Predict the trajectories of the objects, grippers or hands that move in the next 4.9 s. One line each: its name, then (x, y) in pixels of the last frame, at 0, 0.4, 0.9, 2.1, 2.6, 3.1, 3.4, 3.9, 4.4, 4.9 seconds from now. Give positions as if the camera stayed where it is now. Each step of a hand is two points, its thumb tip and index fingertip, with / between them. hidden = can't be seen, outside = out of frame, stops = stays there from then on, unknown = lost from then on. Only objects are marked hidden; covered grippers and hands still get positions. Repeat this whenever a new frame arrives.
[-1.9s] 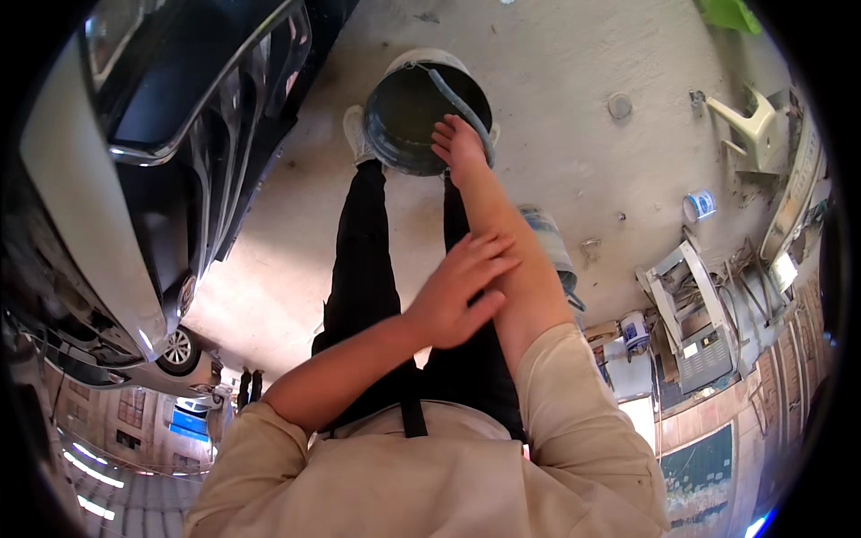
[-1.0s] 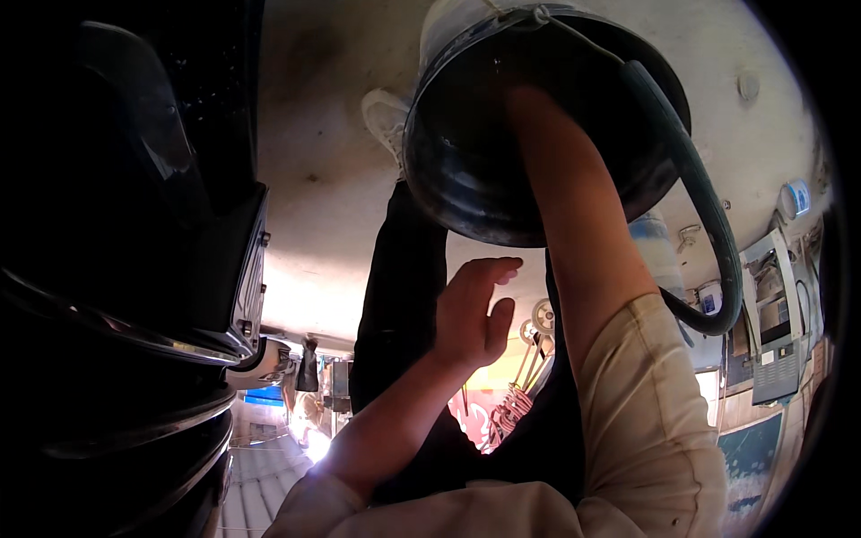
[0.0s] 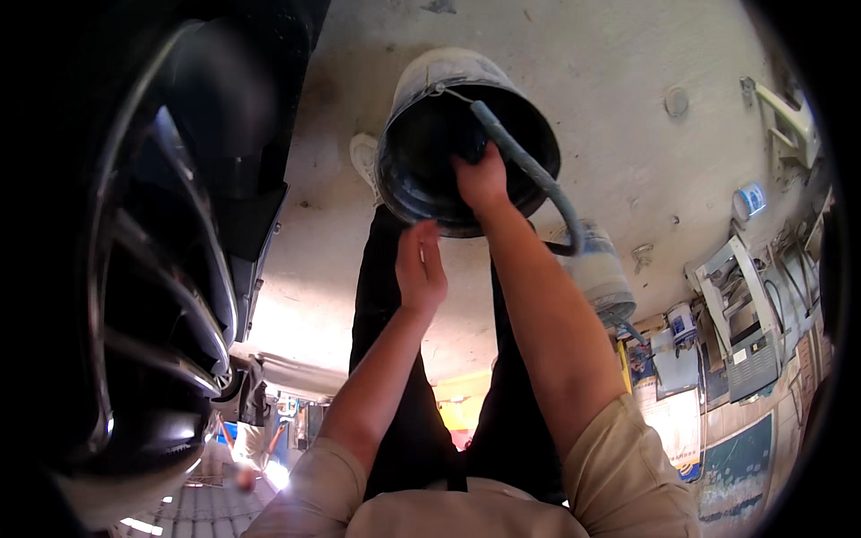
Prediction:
dark blue cloth: (468, 143) (420, 161) (418, 173) (415, 186) (424, 126) (378, 140) (302, 169) hidden hidden hidden
black sandpaper with yellow backing pad: hidden (449, 160) (457, 170) (486, 209) (591, 235) (600, 214) (592, 250) (641, 321) (628, 327) (574, 308)
left hand: (433, 239)/(433, 223) (459, 173)/(456, 169) (425, 199)/(446, 177) (464, 202)/(453, 176) (447, 144)/(414, 129) (403, 96)/(419, 97) (429, 204)/(423, 192) unknown
right hand: (453, 157)/(471, 134) (444, 236)/(452, 200) (450, 199)/(468, 173) (497, 235)/(504, 221) (588, 255)/(599, 246) (593, 235)/(606, 219) (585, 275)/(608, 251) (632, 339)/(654, 312) (624, 337)/(644, 334) (561, 331)/(586, 277)

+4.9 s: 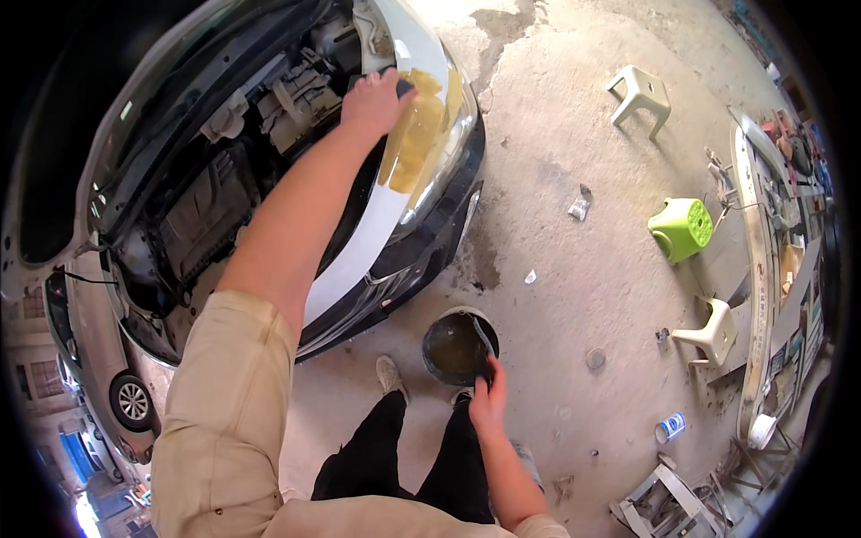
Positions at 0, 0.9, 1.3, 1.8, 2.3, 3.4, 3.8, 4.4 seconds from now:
dark blue cloth: (401, 89) (380, 112) (384, 114) (386, 111) (381, 114) (377, 114) stops
black sandpaper with yellow backing pad: (486, 369) (422, 87) (423, 90) (423, 84) (402, 113) (408, 148) (409, 139) (418, 135)
left hand: (415, 91)/(390, 84) (392, 113)/(380, 106) (393, 116)/(381, 107) (395, 112)/(383, 102) (388, 114)/(378, 105) stops
right hand: (480, 378)/(490, 357) (400, 117)/(418, 86) (407, 114)/(424, 86) (405, 121)/(421, 92) (390, 146)/(403, 112) (379, 184)/(407, 146) (363, 186)/(406, 136) (361, 184)/(415, 135)

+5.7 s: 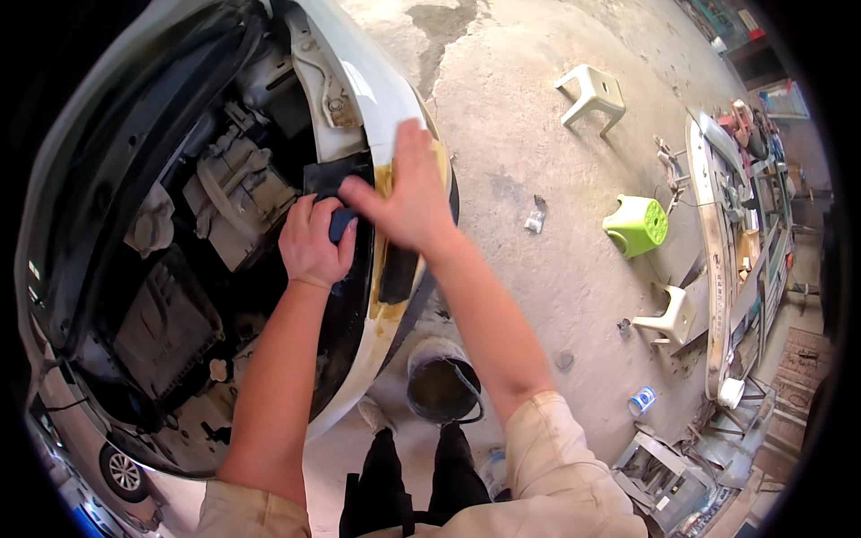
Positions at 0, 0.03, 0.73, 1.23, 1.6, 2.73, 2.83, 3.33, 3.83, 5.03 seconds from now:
dark blue cloth: (339, 221) (332, 230) (327, 218) (324, 211) (329, 214) (335, 211) (332, 213) (331, 218) (333, 211) (336, 209)
black sandpaper with yellow backing pad: (398, 270) (398, 270) (398, 270) (405, 164) (399, 187) (404, 194) (399, 225) (394, 273) (398, 233) (401, 234)
right hand: (340, 205)/(396, 129) (337, 216)/(392, 136) (362, 178)/(420, 125) (347, 196)/(415, 142) (337, 240)/(406, 173) (354, 225)/(417, 171) (349, 254)/(412, 195) (344, 299)/(406, 233) (353, 259)/(412, 203) (350, 263)/(417, 209)

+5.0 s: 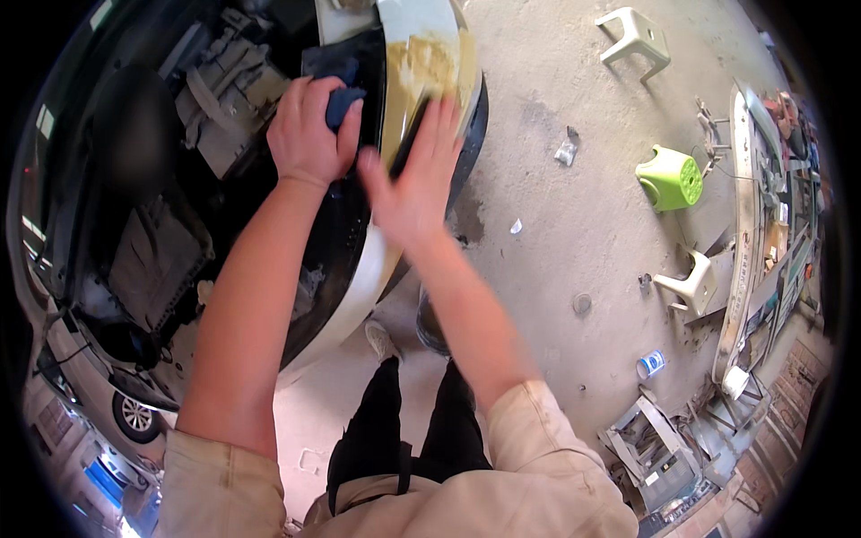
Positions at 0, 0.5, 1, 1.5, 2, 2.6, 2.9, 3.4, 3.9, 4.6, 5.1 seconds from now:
dark blue cloth: (342, 102) (339, 104) (339, 104) (346, 101) (346, 107) (347, 104) (353, 105) (359, 102) stops
black sandpaper with yellow backing pad: (418, 132) (418, 143) (393, 190) (388, 236) (404, 232) (406, 209) (429, 131) (440, 73) (434, 92) (423, 80) (437, 122)
right hand: (357, 165)/(439, 105) (365, 170)/(442, 114) (334, 233)/(404, 159) (337, 275)/(391, 211) (400, 257)/(407, 235) (388, 195)/(419, 197) (405, 112)/(434, 118) (416, 61)/(431, 62) (409, 78)/(422, 82) (395, 83)/(412, 88) (404, 111)/(419, 102)

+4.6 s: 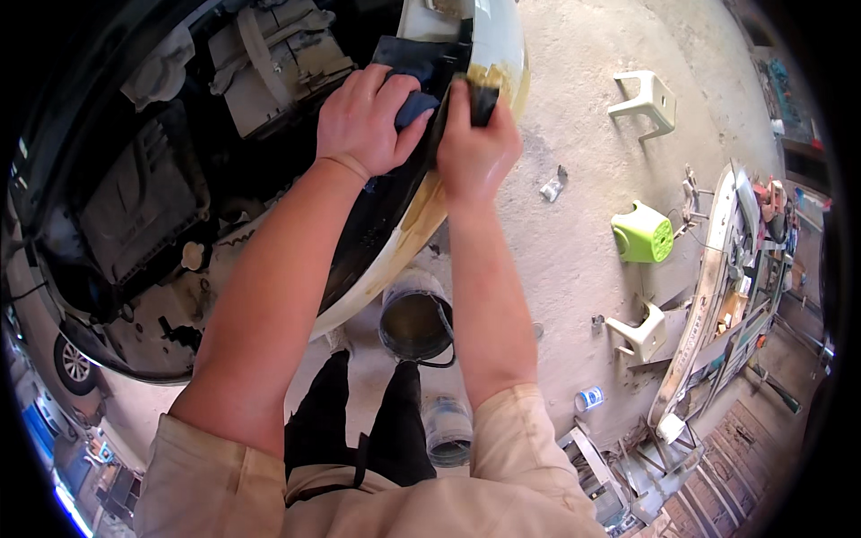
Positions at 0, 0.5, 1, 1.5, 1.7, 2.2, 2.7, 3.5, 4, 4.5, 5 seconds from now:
dark blue cloth: (413, 104) (414, 104) (413, 106) (415, 104) (414, 103) (414, 106) (418, 102) (415, 101) (418, 109) (399, 79) (474, 59)
black sandpaper with yellow backing pad: (478, 104) (476, 145) (426, 230) (449, 196) (460, 182) (426, 235) (467, 164) (491, 99) (469, 181) (433, 159) (433, 157)
left hand: (422, 110)/(413, 86) (418, 109)/(411, 86) (421, 112)/(412, 89) (423, 109)/(414, 85) (421, 108)/(412, 84) (419, 109)/(410, 86) (426, 109)/(417, 85) (421, 108)/(413, 84) (422, 115)/(419, 91) (414, 86)/(398, 68) (489, 70)/(466, 57)
right hand: (452, 98)/(463, 107) (450, 126)/(463, 121) (413, 205)/(420, 206) (431, 165)/(435, 178) (438, 161)/(440, 173) (417, 198)/(423, 205) (445, 148)/(448, 157) (472, 87)/(474, 98) (452, 158)/(452, 168) (426, 139)/(424, 161) (423, 143)/(425, 161)

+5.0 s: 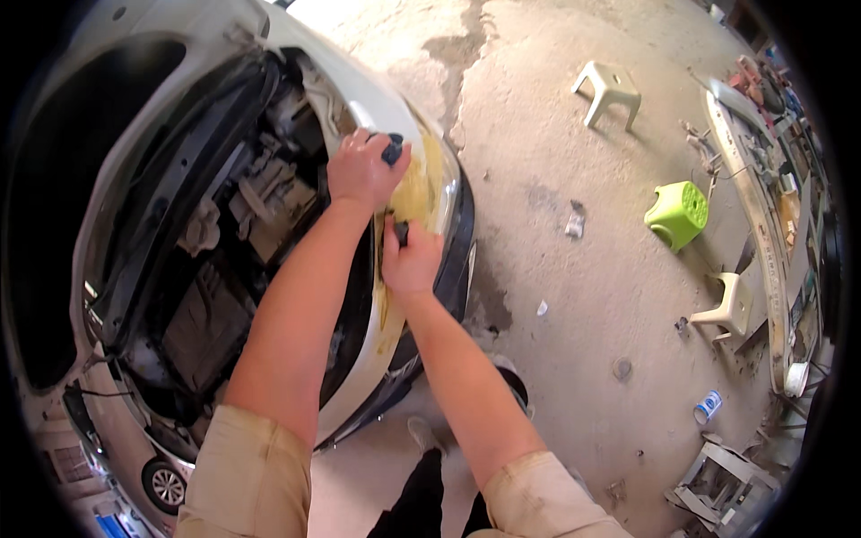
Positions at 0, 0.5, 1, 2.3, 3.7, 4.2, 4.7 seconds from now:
dark blue cloth: (390, 148) (380, 223) (364, 284) (387, 278) stops
black sandpaper with yellow backing pad: (401, 233) (402, 227) (404, 220) (412, 157) (434, 224) (435, 169) (436, 170)
left hand: (404, 149)/(386, 150) (390, 227)/(378, 230) (389, 301)/(374, 287) (423, 316)/(410, 286) (422, 308)/(410, 288) (423, 305)/(410, 284) (412, 299)/(405, 287)
right hand: (386, 225)/(397, 239) (387, 222)/(399, 235) (387, 213)/(407, 222) (393, 163)/(409, 162) (411, 211)/(423, 206) (413, 165)/(431, 167) (414, 172)/(429, 170)

